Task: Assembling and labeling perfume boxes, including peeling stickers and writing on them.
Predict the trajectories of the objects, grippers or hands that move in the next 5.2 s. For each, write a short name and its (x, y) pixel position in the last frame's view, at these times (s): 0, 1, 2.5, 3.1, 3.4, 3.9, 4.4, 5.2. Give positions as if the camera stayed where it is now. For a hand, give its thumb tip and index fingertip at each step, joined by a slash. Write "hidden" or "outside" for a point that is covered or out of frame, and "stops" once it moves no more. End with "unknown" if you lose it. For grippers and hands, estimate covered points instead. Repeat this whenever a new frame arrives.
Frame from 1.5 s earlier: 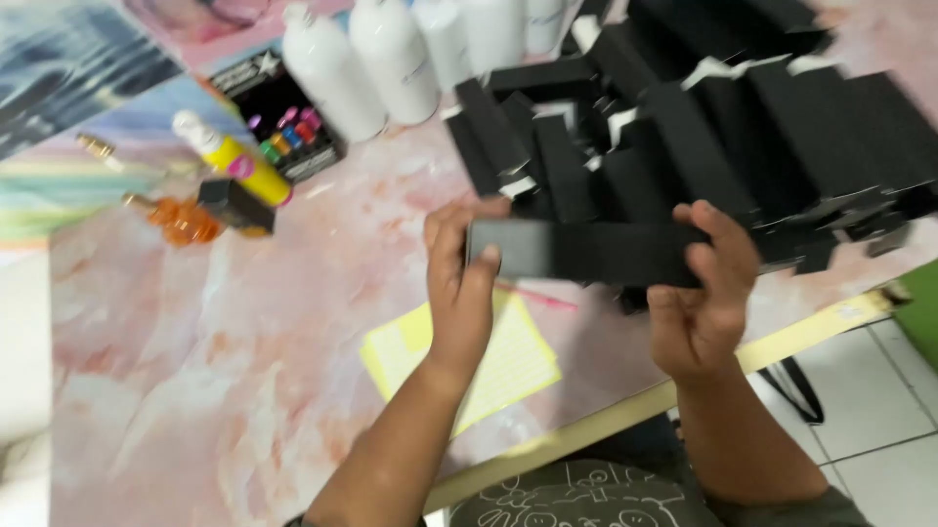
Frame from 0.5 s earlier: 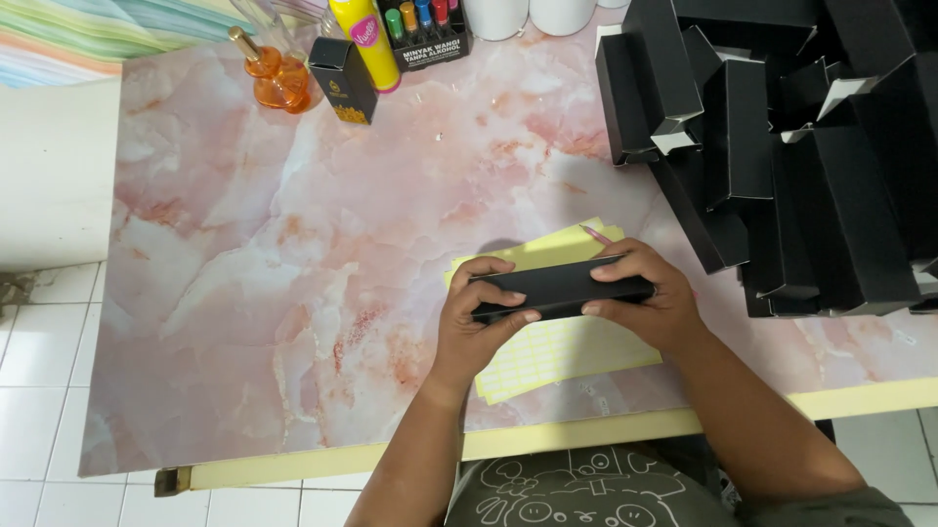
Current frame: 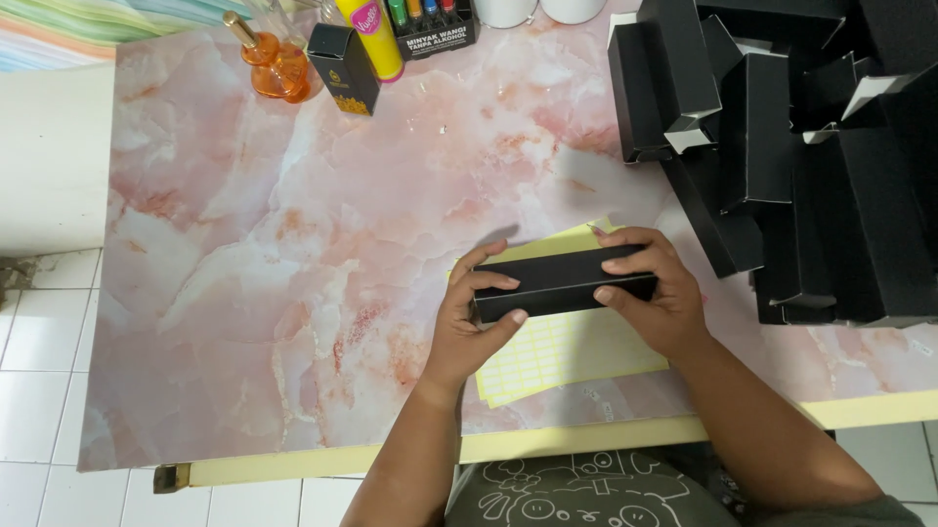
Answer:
long black cardboard box: (563, 283) (558, 290) (564, 296) (559, 297) (550, 302) (555, 297) (538, 287) (593, 270)
left hand: (528, 310)/(515, 286) (525, 303)/(517, 293) (535, 318)/(504, 305) (532, 315)/(509, 273) (531, 320)/(502, 297) (524, 334)/(441, 235) (514, 345)/(462, 282) (549, 322)/(541, 274)
right hand: (591, 290)/(603, 266) (590, 291)/(590, 278) (626, 295)/(606, 244) (584, 292)/(587, 262) (569, 332)/(579, 268) (589, 306)/(599, 275) (560, 307)/(570, 263) (629, 293)/(666, 226)

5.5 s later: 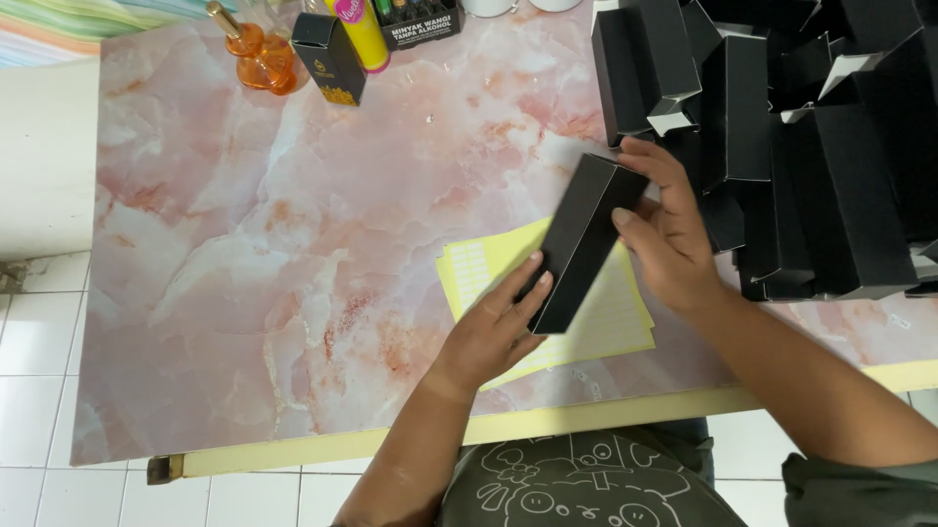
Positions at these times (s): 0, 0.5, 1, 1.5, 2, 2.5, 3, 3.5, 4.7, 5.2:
long black cardboard box: (585, 243) (577, 244) (584, 249) (585, 249) (585, 249) (580, 241) (583, 223) (587, 238) (553, 250) (549, 248)
left hand: (550, 324)/(553, 276) (558, 332)/(532, 258) (550, 322)/(551, 279) (563, 334)/(549, 258) (545, 326)/(550, 276) (548, 320)/(555, 279) (543, 308)/(563, 289) (536, 309)/(554, 273) (527, 265)/(520, 247) (520, 267)/(514, 255)
right hand: (623, 212)/(627, 160) (613, 204)/(620, 163) (625, 206)/(630, 172) (630, 194)/(636, 167) (614, 201)/(627, 169) (621, 193)/(632, 167) (623, 195)/(631, 151) (609, 207)/(627, 159) (560, 278)/(591, 211) (558, 278)/(588, 208)

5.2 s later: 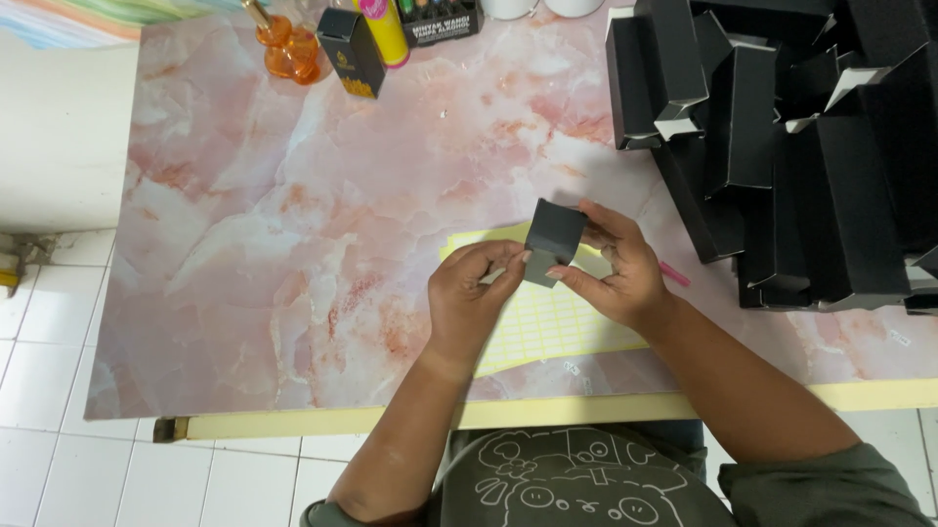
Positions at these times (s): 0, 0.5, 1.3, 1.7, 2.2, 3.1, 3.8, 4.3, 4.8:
long black cardboard box: (553, 240) (551, 238) (556, 234) (556, 245) (542, 234) (548, 237) (538, 213) (504, 193) (500, 196)
left hand: (523, 256)/(517, 244) (519, 263)/(511, 253) (524, 276)/(519, 268) (558, 291)/(509, 215) (563, 275)/(532, 216) (565, 271)/(541, 214) (546, 274)/(531, 203) (524, 237)/(482, 170) (511, 224)/(475, 172)
right hand: (560, 271)/(593, 202) (559, 269)/(590, 200) (566, 267)/(596, 196) (566, 266)/(598, 192) (574, 257)/(581, 256) (568, 284)/(589, 241) (551, 256)/(604, 171) (539, 276)/(560, 207) (538, 270)/(555, 208)

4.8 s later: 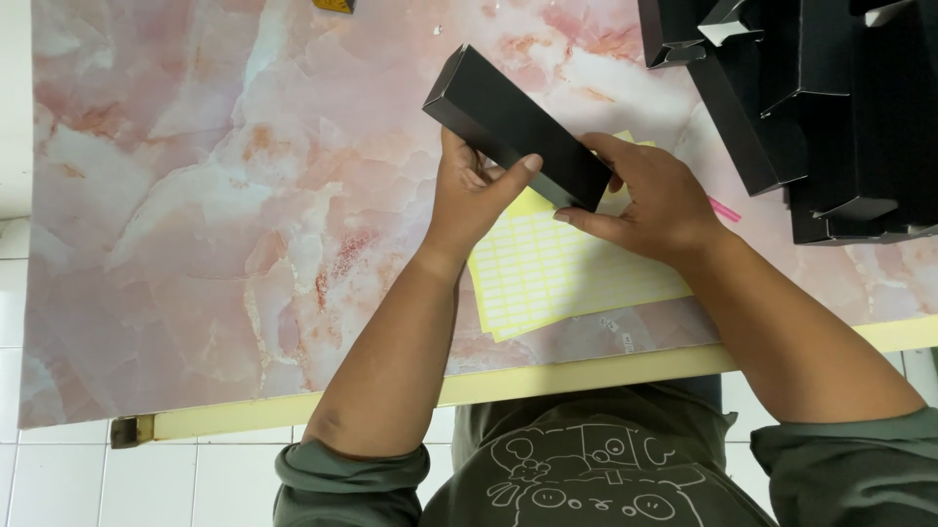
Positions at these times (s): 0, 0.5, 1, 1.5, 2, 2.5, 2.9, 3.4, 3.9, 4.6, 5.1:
long black cardboard box: (517, 129) (454, 113) (463, 106) (442, 105) (441, 92) (531, 122) (554, 114) (582, 124) (573, 120) (549, 114) (574, 108)
left hand: (531, 163)/(486, 99) (462, 95)/(419, 97) (463, 86)/(439, 96) (431, 95)/(430, 107) (444, 74)/(384, 103) (457, 99)/(368, 52) (505, 97)/(469, 61) (566, 141)/(532, 75) (557, 127)/(512, 76) (568, 145)/(465, 50) (577, 156)/(544, 80)
right hand: (565, 218)/(582, 143) (488, 339)/(475, 323) outside (502, 480)/(479, 458) (539, 167)/(548, 92) (590, 175)/(597, 94) (625, 119)/(621, 90) (634, 87)/(621, 94) (611, 115)/(623, 98) (569, 178)/(593, 92) (581, 175)/(637, 51)

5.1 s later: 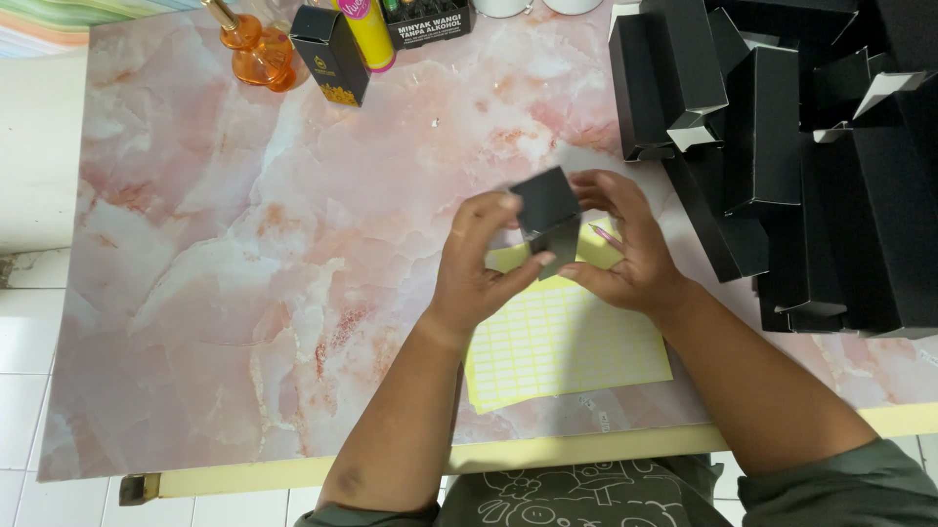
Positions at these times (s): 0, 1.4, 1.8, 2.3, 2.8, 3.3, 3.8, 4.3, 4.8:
long black cardboard box: (548, 217) (575, 228) (579, 223) (576, 224) (572, 225) (573, 217) (575, 218) (560, 224) (593, 217)
left hand: (552, 256)/(520, 196) (537, 249)/(528, 235) (535, 263)/(525, 250) (534, 274)/(526, 260) (541, 247)/(535, 234) (539, 268)/(518, 262) (540, 280)/(526, 269) (526, 227)/(523, 208) (553, 252)/(548, 237)
right hand: (556, 271)/(601, 175) (580, 253)/(598, 208) (579, 250)/(602, 210) (581, 247)/(604, 207) (594, 235)/(610, 178) (566, 251)/(592, 194) (575, 246)/(595, 188) (577, 245)/(579, 192) (553, 247)/(563, 205)

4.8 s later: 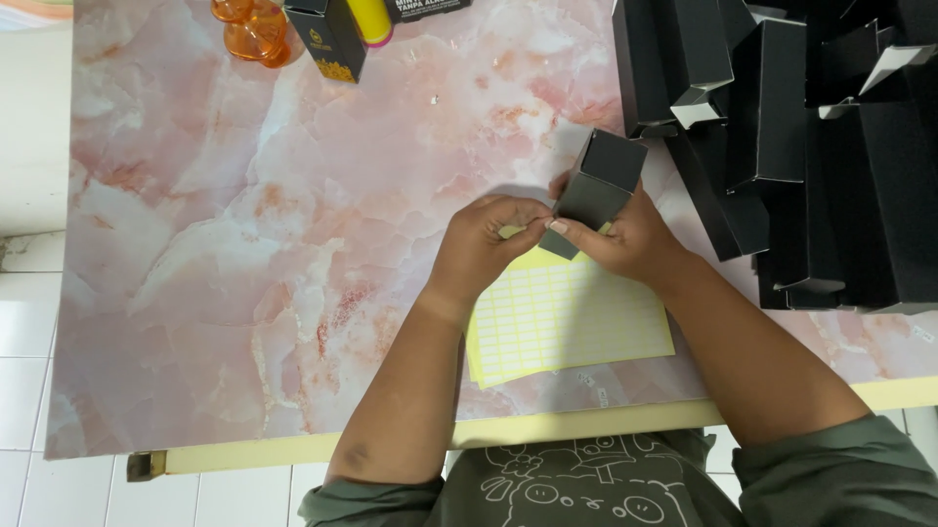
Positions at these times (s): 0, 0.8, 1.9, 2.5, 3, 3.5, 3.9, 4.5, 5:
long black cardboard box: (594, 190) (586, 196) (409, 122) (408, 123) (392, 127) (365, 135) (391, 170) (353, 174) (352, 168)
pink pen: hidden hidden (607, 223) (595, 212) (607, 200) (628, 185) (626, 190) (657, 180) (639, 272)
yellow sheet of white labels: (567, 294) (567, 294) (567, 294) (564, 284) (562, 270) (586, 267) (596, 261) (573, 224) (585, 249)
left hand: (552, 226)/(548, 211) (542, 248)/(527, 239) (488, 173)/(430, 136) (484, 169)/(431, 138) (475, 168)/(420, 139) (450, 159)/(395, 139) (465, 173)/(433, 154) (418, 170)/(365, 162) (416, 171)/(362, 159)
right hand: (553, 222)/(563, 178) (551, 221)/(579, 180) (619, 237)/(635, 237) (581, 262)/(581, 210) (595, 209)/(597, 194) (590, 205)/(588, 181) (597, 197)/(587, 189) (632, 179)/(631, 148) (610, 269)/(642, 258)

